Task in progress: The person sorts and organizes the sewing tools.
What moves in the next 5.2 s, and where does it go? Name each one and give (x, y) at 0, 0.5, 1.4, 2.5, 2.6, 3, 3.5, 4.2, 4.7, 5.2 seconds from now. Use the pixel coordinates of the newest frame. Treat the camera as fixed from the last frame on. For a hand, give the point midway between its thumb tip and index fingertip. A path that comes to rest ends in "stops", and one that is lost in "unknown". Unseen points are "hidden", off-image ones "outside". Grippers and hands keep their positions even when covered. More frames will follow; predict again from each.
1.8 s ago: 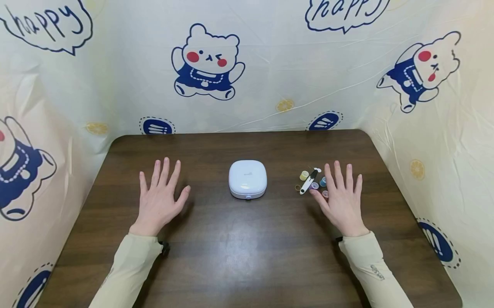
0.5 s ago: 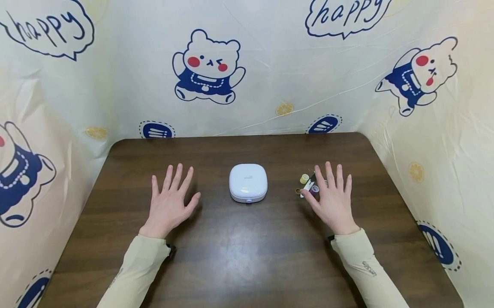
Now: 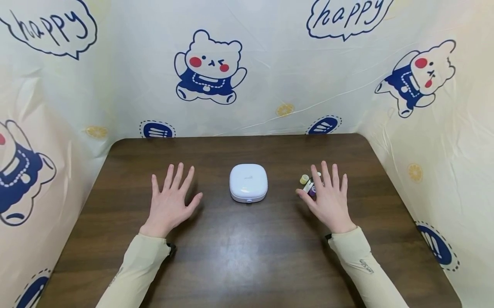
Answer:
left hand: (190, 181) (194, 183) (217, 188) (233, 182) stops
right hand: (298, 179) (292, 180) (267, 182) (247, 182) stops

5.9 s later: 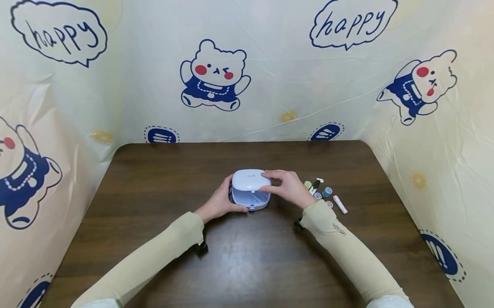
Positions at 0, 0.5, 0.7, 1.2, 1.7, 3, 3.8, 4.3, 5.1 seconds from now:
right hand: (254, 183) (255, 176) (257, 172) (258, 161) (258, 155) (261, 156) (256, 186) (250, 196) (249, 197)

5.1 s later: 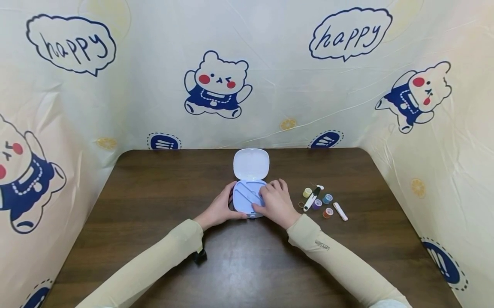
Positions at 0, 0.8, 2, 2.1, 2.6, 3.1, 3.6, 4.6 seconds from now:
lavender grooved insert tray: (252, 197) (252, 197) (268, 192) (270, 192) (286, 191) (305, 189) (322, 188) (350, 188)
right hand: (250, 202) (251, 201) (268, 197) (270, 198) (287, 196) (305, 194) (323, 194) (350, 195)

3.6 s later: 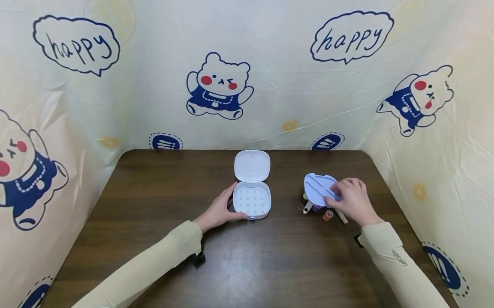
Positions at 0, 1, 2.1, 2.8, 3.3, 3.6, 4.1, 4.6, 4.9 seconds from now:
lavender grooved insert tray: (323, 190) (351, 190) stops
right hand: (323, 196) (350, 197) (352, 200) (348, 196) (331, 199) (325, 200) stops

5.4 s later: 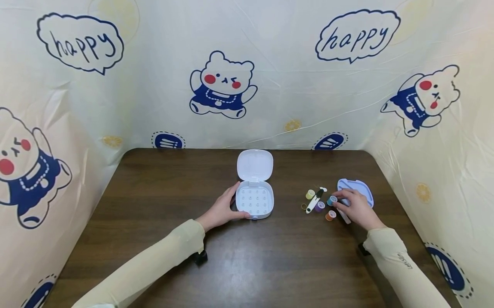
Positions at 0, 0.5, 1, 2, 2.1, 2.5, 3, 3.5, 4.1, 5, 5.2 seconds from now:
blue thread spool: (332, 200) (332, 199) (327, 197) (311, 196) (311, 196) (306, 194) (300, 193) (291, 192) (280, 192) (267, 191) (263, 191)
right hand: (325, 201) (327, 199) (321, 197) (306, 196) (305, 195) (301, 194) (294, 193) (284, 192) (273, 191) (259, 191) (256, 191)

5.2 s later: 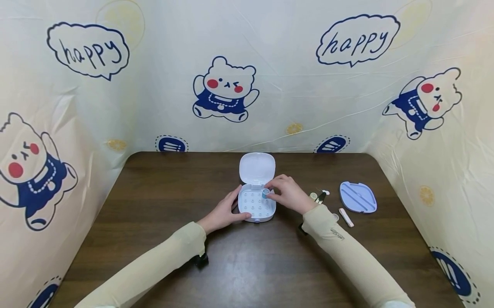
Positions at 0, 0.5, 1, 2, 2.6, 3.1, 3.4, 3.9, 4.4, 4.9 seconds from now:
blue thread spool: (266, 193) (259, 194) (253, 194) (247, 193) stops
right hand: (258, 194) (252, 195) (246, 194) (240, 192) (240, 192) (240, 192) (239, 193) (238, 192) (246, 193) (256, 195)

